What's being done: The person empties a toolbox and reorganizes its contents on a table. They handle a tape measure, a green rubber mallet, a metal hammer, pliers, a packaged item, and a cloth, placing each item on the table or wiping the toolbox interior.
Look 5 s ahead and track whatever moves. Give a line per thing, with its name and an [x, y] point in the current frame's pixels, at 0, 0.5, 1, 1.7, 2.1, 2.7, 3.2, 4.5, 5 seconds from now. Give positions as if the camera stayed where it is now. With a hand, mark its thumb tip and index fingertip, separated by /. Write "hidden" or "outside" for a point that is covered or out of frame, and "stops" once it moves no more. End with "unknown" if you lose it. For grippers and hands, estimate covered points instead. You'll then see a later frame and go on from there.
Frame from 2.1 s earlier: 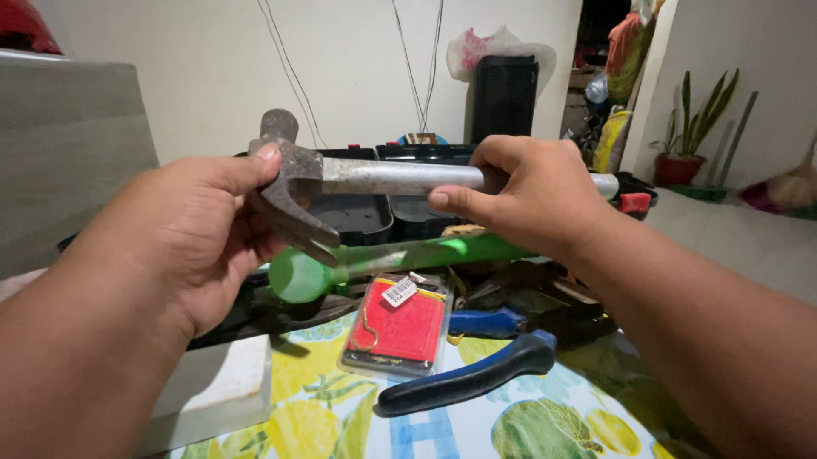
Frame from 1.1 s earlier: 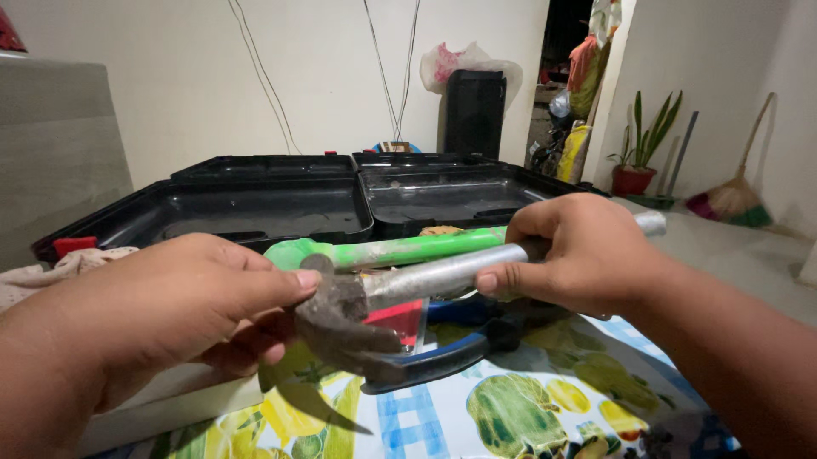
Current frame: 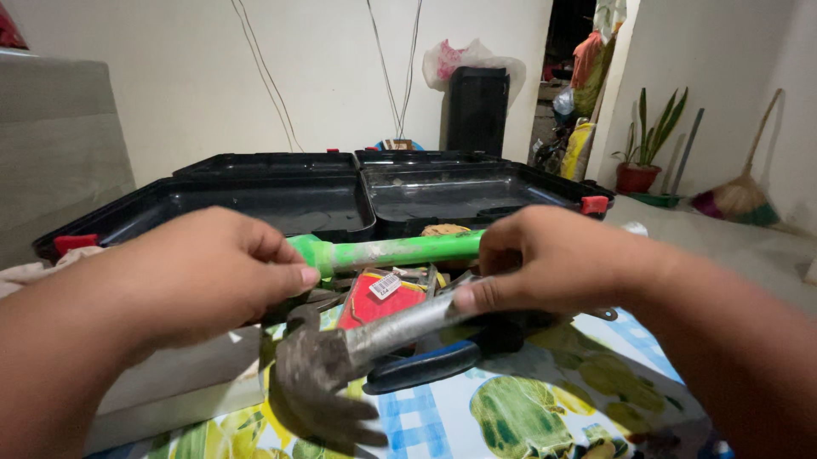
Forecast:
metal claw hammer: [421, 320] [422, 340] stops
beige cloth rag: [45, 272] [45, 272] [45, 272] [45, 272] [45, 272] [45, 272] [45, 272] [45, 272] [72, 280]
left hand: [314, 284]/[299, 295] [344, 310]/[317, 297] [368, 288]/[341, 271] [324, 217]/[305, 174] [275, 197]/[254, 146] [252, 208]/[228, 160] [250, 218]/[228, 163] [201, 221]/[183, 214] [75, 310]/[46, 286]
right hand: [454, 307]/[490, 285] [466, 348]/[506, 317] [435, 305]/[468, 289] [428, 239]/[465, 233] [439, 216]/[469, 206] [455, 202]/[474, 190] [437, 220]/[445, 186] [369, 230]/[377, 209] [377, 237]/[389, 226]

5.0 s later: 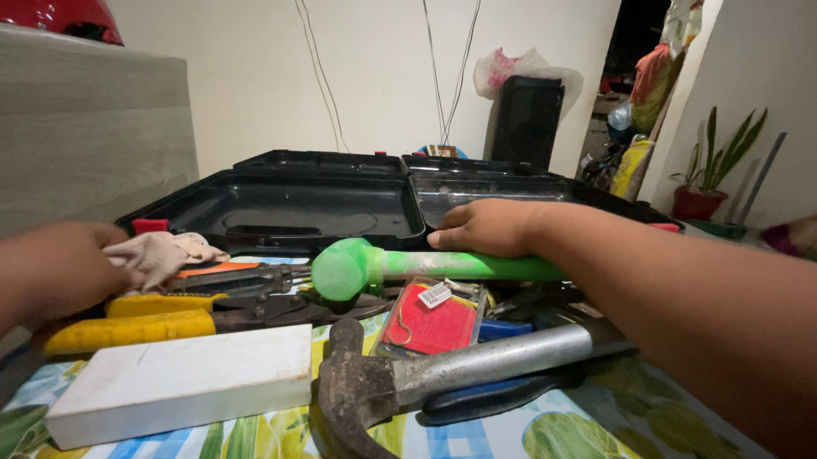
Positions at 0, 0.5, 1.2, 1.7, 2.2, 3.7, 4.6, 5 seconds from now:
beige cloth rag: [153, 258] [139, 125] [347, 192] [360, 231] [317, 221] [306, 222] [353, 230] [338, 225]
left hand: [147, 285]/[124, 260] [184, 212]/[177, 198] [366, 152]/[371, 146] [398, 238]/[369, 238] [312, 226]/[294, 223] [307, 231]/[288, 221] [370, 236]/[340, 238] [354, 236]/[330, 227]
right hand: [434, 243]/[444, 233] [436, 242]/[444, 231] [437, 233]/[430, 206] [425, 238]/[417, 233] stops

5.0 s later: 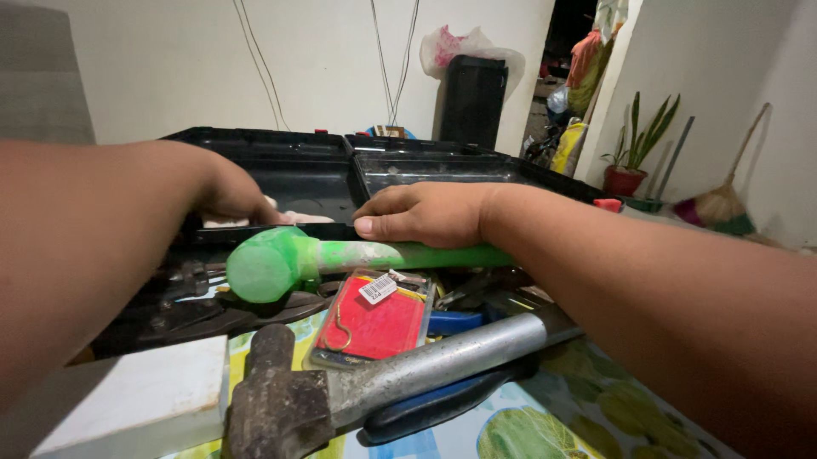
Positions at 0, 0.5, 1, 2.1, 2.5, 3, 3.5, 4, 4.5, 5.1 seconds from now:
beige cloth rag: [266, 213] [210, 211] [270, 210] [246, 211] [310, 218] [318, 222] [308, 221] [272, 216] [173, 210] [332, 213]
left hand: [288, 226]/[261, 216] [233, 219]/[225, 214] [307, 216]/[290, 220] [245, 214]/[228, 204] [308, 225]/[288, 222] [310, 227]/[293, 226] [311, 229]/[293, 225] [279, 222]/[249, 213] [216, 221]/[184, 205] [339, 222]/[319, 225]
right hand: [360, 230]/[359, 224] [360, 228]/[361, 224] [363, 226]/[363, 222] [362, 227]/[362, 223] [363, 228]/[362, 223] [362, 233]/[363, 214] [343, 215]/[357, 197] [348, 214]/[360, 205] [344, 213]/[353, 204] [346, 212]/[351, 208]

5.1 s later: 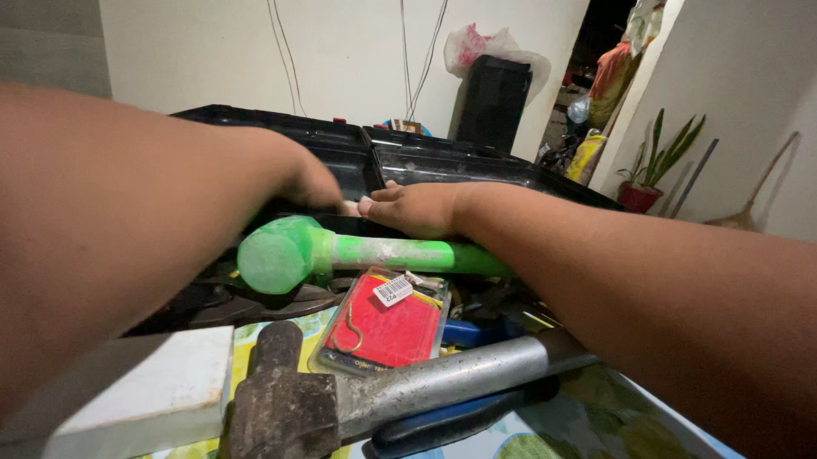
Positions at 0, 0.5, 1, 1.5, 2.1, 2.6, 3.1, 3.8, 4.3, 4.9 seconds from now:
beige cloth rag: [347, 208] [324, 203] [176, 187] [210, 190] [339, 195] [345, 200] [364, 198] [352, 191] [336, 175] [231, 158]
left hand: [355, 217]/[333, 218] [326, 206]/[308, 202] [188, 184]/[166, 181] [211, 180]/[186, 182] [349, 226]/[345, 229] [345, 226]/[337, 229] [361, 221]/[359, 233] [360, 203]/[348, 211] [359, 202]/[347, 206] [348, 205]/[337, 206]
right hand: [363, 208]/[367, 204] [362, 209]/[368, 204] [361, 209]/[370, 202] [363, 209]/[372, 202] [362, 209]/[375, 212] [362, 213]/[380, 215] [363, 228]/[377, 224] [364, 235]/[378, 236] [361, 232]/[379, 235] [370, 230]/[388, 232]

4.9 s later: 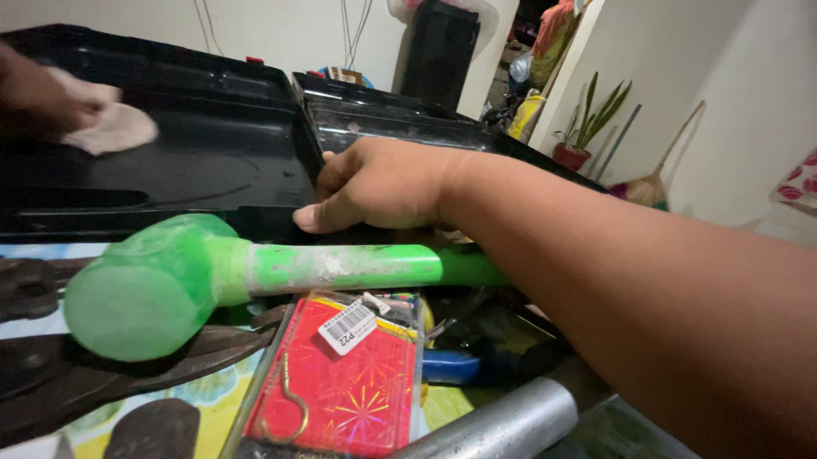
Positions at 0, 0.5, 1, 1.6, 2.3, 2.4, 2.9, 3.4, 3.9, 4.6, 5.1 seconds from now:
beige cloth rag: [105, 120] [56, 140] [149, 178] [216, 179] [226, 182] [229, 184] [229, 184] [234, 182] [236, 174] [228, 174] [229, 171]
left hand: [279, 182]/[265, 183] [254, 187]/[241, 185] [218, 204]/[209, 192] [231, 218]/[229, 192] [223, 218]/[208, 205] [225, 218]/[207, 206] [233, 222]/[239, 214] [236, 209]/[237, 183] [252, 198]/[225, 155] [243, 210]/[236, 186] [246, 210]/[235, 175]
right hand: [305, 225]/[331, 222] [307, 224]/[330, 213] [305, 224]/[327, 209] [295, 223]/[316, 208] [291, 232]/[308, 226] [290, 231]/[309, 228] [285, 223]/[316, 231] [285, 225]/[316, 231] [285, 223]/[311, 228] [279, 221]/[305, 227] [276, 223]/[307, 228]

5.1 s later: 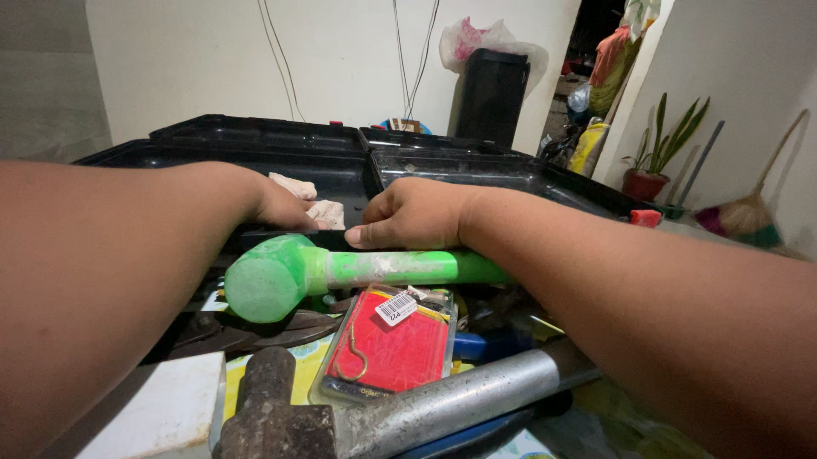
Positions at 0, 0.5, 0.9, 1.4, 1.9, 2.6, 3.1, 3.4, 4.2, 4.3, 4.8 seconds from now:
beige cloth rag: [311, 204] [311, 203] [311, 203] [309, 204] [239, 200] [183, 194] [275, 205] [328, 208] [335, 202] [336, 202] [331, 207]
left hand: [324, 235]/[315, 207] [325, 234]/[314, 205] [326, 232]/[312, 204] [320, 233]/[309, 203] [265, 214]/[249, 187] [213, 218]/[199, 184] [279, 228]/[270, 194] [327, 236]/[329, 224] [350, 225]/[327, 193] [349, 225]/[327, 192] [342, 237]/[343, 205]

